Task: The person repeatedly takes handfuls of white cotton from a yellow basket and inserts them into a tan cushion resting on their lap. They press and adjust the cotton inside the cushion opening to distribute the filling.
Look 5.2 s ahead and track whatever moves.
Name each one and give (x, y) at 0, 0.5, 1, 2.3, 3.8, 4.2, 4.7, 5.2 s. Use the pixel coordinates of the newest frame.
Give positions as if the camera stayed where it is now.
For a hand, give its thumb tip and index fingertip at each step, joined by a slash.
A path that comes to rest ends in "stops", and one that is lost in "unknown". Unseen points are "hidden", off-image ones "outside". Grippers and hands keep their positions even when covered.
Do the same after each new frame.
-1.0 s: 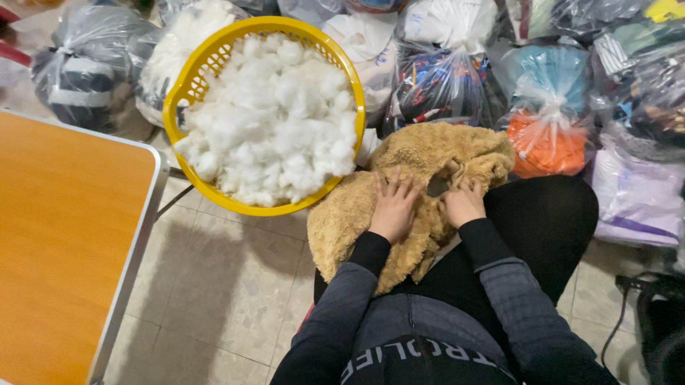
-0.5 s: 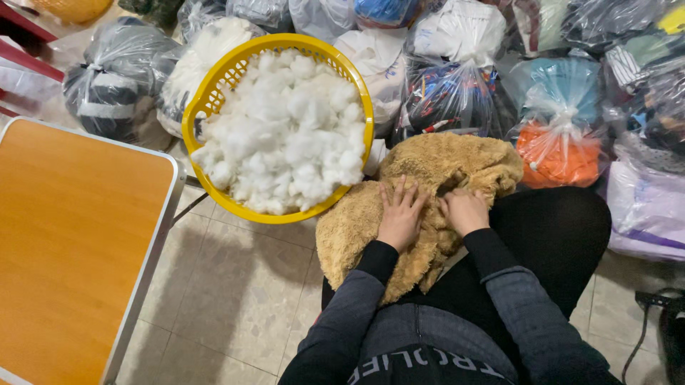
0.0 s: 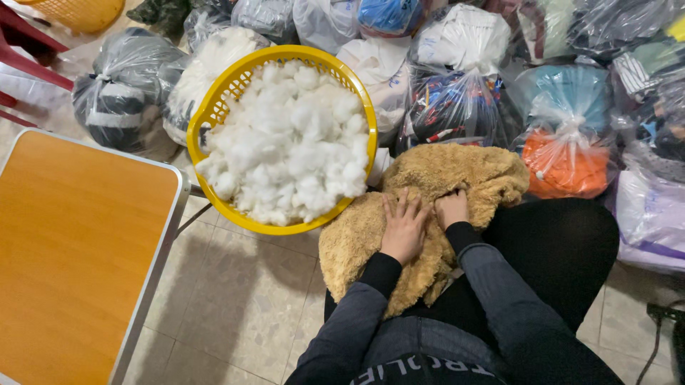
tan plush cushion: (420, 219) (421, 217) (418, 221) (418, 225) (411, 236) stops
small white cotton tuft: hidden hidden hidden (465, 202) (404, 217) (400, 211) (370, 210) (338, 207)
left hand: (422, 228)/(429, 204) (419, 228)/(425, 206) (419, 227)/(424, 207) (424, 213)/(424, 195) (387, 212)/(386, 208) (379, 212)/(378, 196) (363, 216)/(363, 206) (334, 216)/(328, 206)
right hand: (441, 207)/(443, 208) (449, 202)/(452, 204) (456, 219)/(461, 215) (471, 208)/(472, 208) (417, 218)/(417, 212) (418, 221)/(416, 195) (397, 208)/(400, 204) (355, 209)/(360, 200)

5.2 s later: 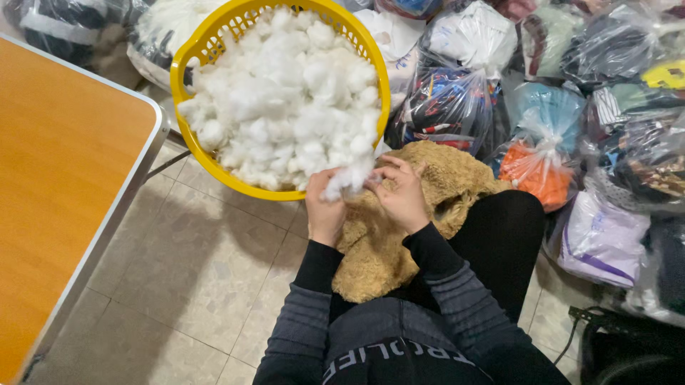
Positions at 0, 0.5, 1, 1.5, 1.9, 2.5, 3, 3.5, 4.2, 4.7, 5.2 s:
small white cotton tuft: (349, 178) (313, 167) hidden hidden hidden hidden hidden hidden hidden hidden hidden
large white cotton clump: hidden hidden hidden hidden hidden hidden hidden hidden (301, 127) (365, 161) (370, 168)
left hand: (344, 186)/(341, 174) (282, 182)/(270, 164) (297, 139)/(276, 110) (292, 136)/(286, 108) (302, 145)/(291, 124) (299, 147)/(292, 130) (294, 173)/(293, 158) (238, 117)/(222, 110) (287, 133)/(284, 132) (332, 159)/(334, 162) (347, 170)/(346, 168)
right hand: (366, 182)/(372, 174) (367, 146)/(364, 147) (315, 157)/(319, 141) (309, 152)/(313, 121) (298, 140)/(299, 115) (294, 130)/(301, 106) (277, 142)/(278, 131) (294, 145)/(287, 138) (314, 139)/(326, 102) (394, 157)/(398, 144) (385, 173)/(392, 149)

